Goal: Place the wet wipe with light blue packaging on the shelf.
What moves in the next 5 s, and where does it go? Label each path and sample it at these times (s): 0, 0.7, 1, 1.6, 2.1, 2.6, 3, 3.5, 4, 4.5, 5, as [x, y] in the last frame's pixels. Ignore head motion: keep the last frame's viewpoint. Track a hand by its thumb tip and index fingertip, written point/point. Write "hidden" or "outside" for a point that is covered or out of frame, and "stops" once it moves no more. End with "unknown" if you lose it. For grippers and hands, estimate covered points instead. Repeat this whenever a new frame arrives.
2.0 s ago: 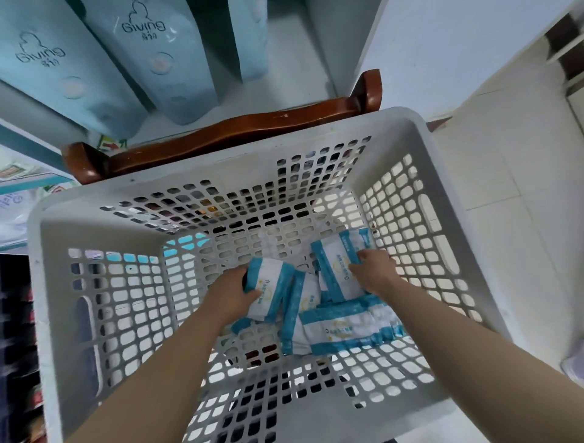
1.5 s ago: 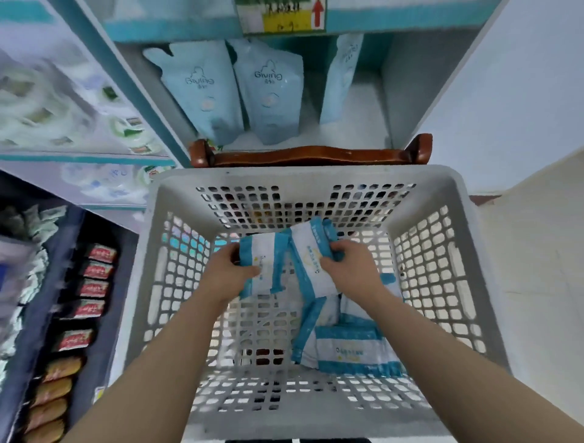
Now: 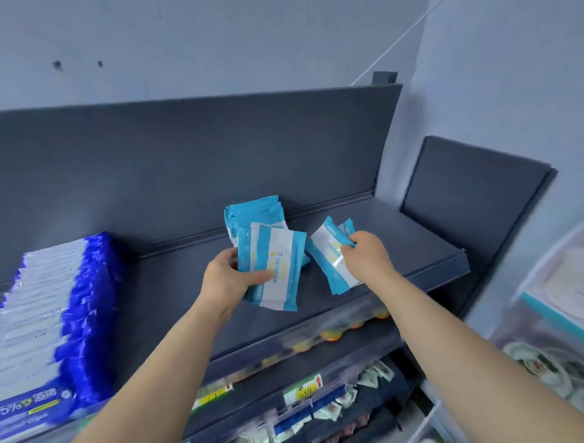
light blue wet wipe packs: [272, 267] [287, 249] [284, 240] [283, 241] [280, 256] [273, 242] [263, 239] [260, 240] [268, 234] [267, 231] [267, 228]
light blue wet wipe packs: [333, 254] [342, 238] [342, 238] [342, 238] [339, 239] [346, 222] [326, 218] [296, 238] [298, 239] [291, 229] [291, 233]
left hand: [274, 274]/[255, 253] [278, 241]/[275, 239] [253, 244]/[255, 238] [250, 256]/[248, 252] [270, 257]/[257, 256] [262, 248]/[247, 242] [253, 241]/[243, 251] [260, 238]/[253, 249] [285, 251]/[246, 234] [274, 260]/[235, 222] [269, 261]/[244, 245]
right hand: [346, 243]/[346, 245] [299, 240]/[300, 234] [314, 229]/[313, 227] [303, 233]/[300, 231] [315, 254]/[330, 228] [331, 239]/[337, 230] [313, 237]/[304, 225] [279, 250]/[266, 225] [282, 256]/[283, 214] [284, 244]/[284, 213] [286, 257]/[288, 226]

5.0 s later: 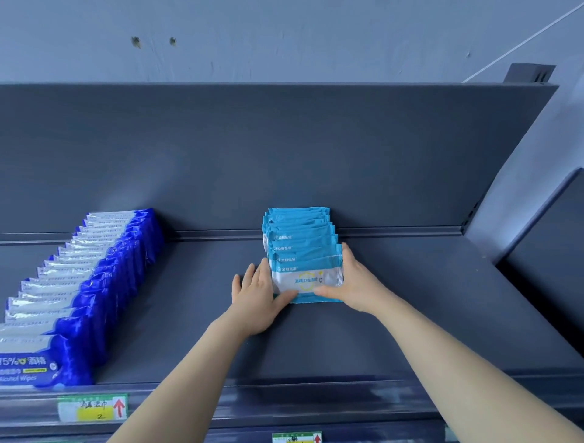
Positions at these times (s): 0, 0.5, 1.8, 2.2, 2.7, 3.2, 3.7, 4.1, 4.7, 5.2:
light blue wet wipe packs: [307, 276] [303, 278] hidden hidden hidden hidden hidden hidden hidden [319, 324]
right hand: [311, 289]/[328, 249] [309, 290]/[326, 264] unknown

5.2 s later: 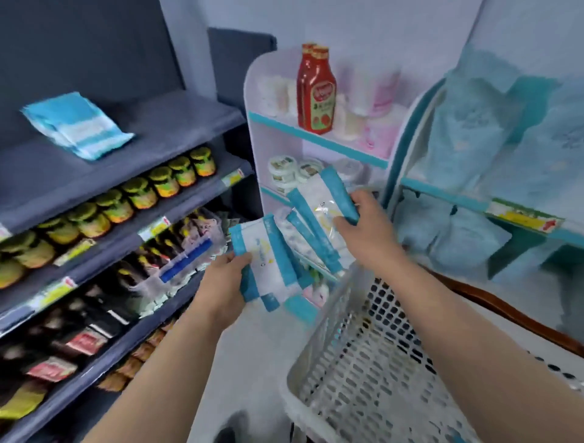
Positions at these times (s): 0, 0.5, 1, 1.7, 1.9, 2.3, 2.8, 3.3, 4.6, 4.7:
light blue wet wipe packs: [266, 260] [51, 163] [59, 120] [78, 115] [77, 115] [95, 121] [74, 121] [81, 104] [83, 116] [81, 117]
light blue wet wipe packs: [324, 217] [54, 99] [88, 79] [90, 42] [90, 42] [90, 42] [90, 42] [90, 42] [100, 67] [96, 69]
left hand: [250, 257]/[258, 253] [51, 171]/[32, 152] [57, 122]/[54, 120] [74, 120]/[58, 116] [74, 120]/[59, 115] [87, 133]/[84, 128] [67, 131]/[61, 132] [81, 114]/[70, 121] [80, 125]/[62, 121] [82, 126]/[49, 121]
right hand: [335, 214]/[341, 203] [130, 118]/[132, 108] [133, 98]/[135, 92] [92, 102]/[92, 103] [95, 117]/[90, 110] [105, 113]/[94, 107] [111, 81]/[107, 80] [98, 115]/[103, 115] [132, 120]/[132, 117] [130, 121]/[130, 119]

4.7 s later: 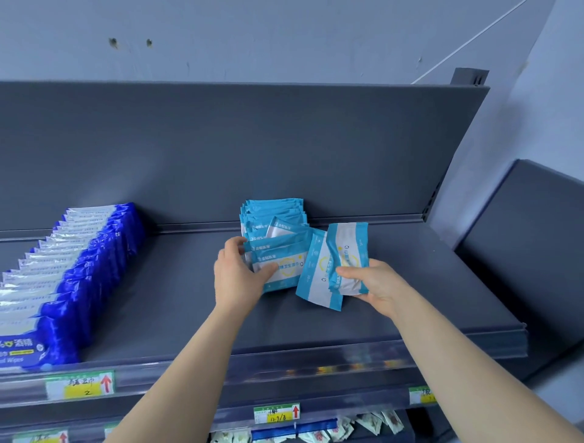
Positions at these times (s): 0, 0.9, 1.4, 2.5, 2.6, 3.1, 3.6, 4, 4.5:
light blue wet wipe packs: [279, 259] [275, 247] [275, 247] [283, 249] [280, 248] [284, 247] [282, 252] [282, 248] [275, 249]
light blue wet wipe packs: [334, 263] [297, 254] [329, 270] [292, 283] [291, 283] [295, 284] [295, 293] [291, 286] [279, 280]
left hand: [275, 262]/[249, 242] [275, 277]/[252, 275] [271, 283]/[260, 290] [275, 287]/[253, 251] [274, 288]/[243, 237] [280, 294]/[257, 232] [279, 299]/[265, 259] [276, 287]/[259, 257] [262, 292]/[257, 254]
right hand: [335, 273]/[336, 264] [305, 251]/[302, 239] [327, 277]/[335, 256] [303, 277]/[299, 239] [299, 278]/[294, 239] [305, 280]/[304, 249] [305, 292]/[313, 233] [301, 277]/[305, 260] [291, 300]/[300, 243]

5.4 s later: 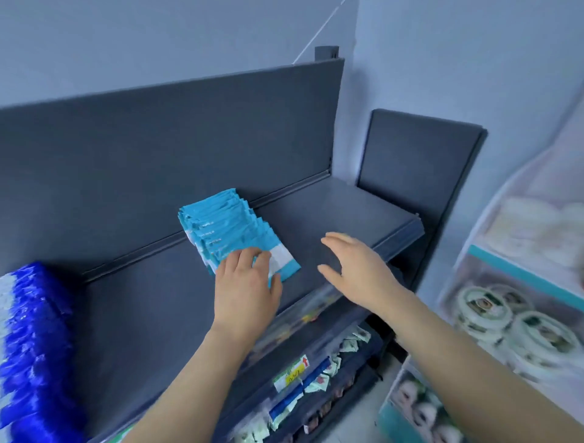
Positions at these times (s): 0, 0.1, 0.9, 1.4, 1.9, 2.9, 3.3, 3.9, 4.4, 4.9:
left hand: [273, 280]/[264, 266] [303, 300]/[296, 286] unknown
right hand: [318, 262]/[319, 233] [351, 285]/[354, 257] unknown

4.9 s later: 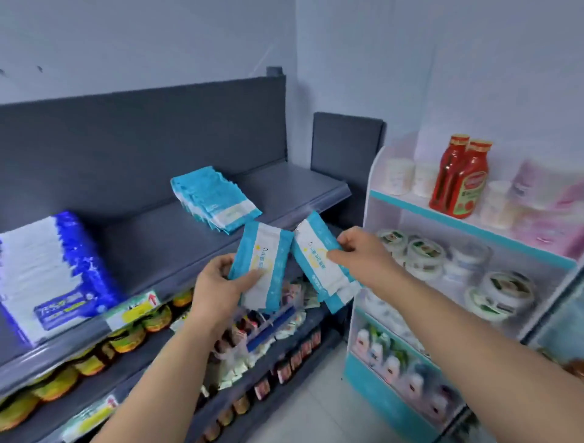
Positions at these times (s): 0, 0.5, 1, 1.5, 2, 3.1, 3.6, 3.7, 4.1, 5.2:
light blue wet wipe packs: [262, 266] [223, 206] [236, 191] [238, 191] [238, 201] [231, 208] [219, 197] stops
light blue wet wipe packs: [324, 260] [270, 198] [271, 189] [275, 194] [275, 194] [267, 184] [235, 205] [237, 203] [237, 206] [235, 209]
light blue wet wipe pack: hidden hidden hidden hidden hidden hidden [261, 186] [265, 195] [266, 171] [237, 209]
left hand: [264, 271]/[249, 260] [221, 211]/[207, 201] [237, 192]/[226, 188] [219, 179]/[224, 183] [212, 198]/[212, 194] [222, 210]/[212, 217] [237, 213]/[213, 213] [235, 214]/[211, 212] [234, 215]/[210, 215] [238, 220]/[201, 209]
right hand: [329, 254]/[335, 247] [275, 194]/[281, 186] [271, 187]/[275, 184] [249, 185]/[251, 185] [250, 196]/[248, 194] [269, 185]/[268, 187] [253, 197]/[254, 199] [264, 191]/[268, 185] [267, 174]/[266, 172] [238, 212]/[221, 188]

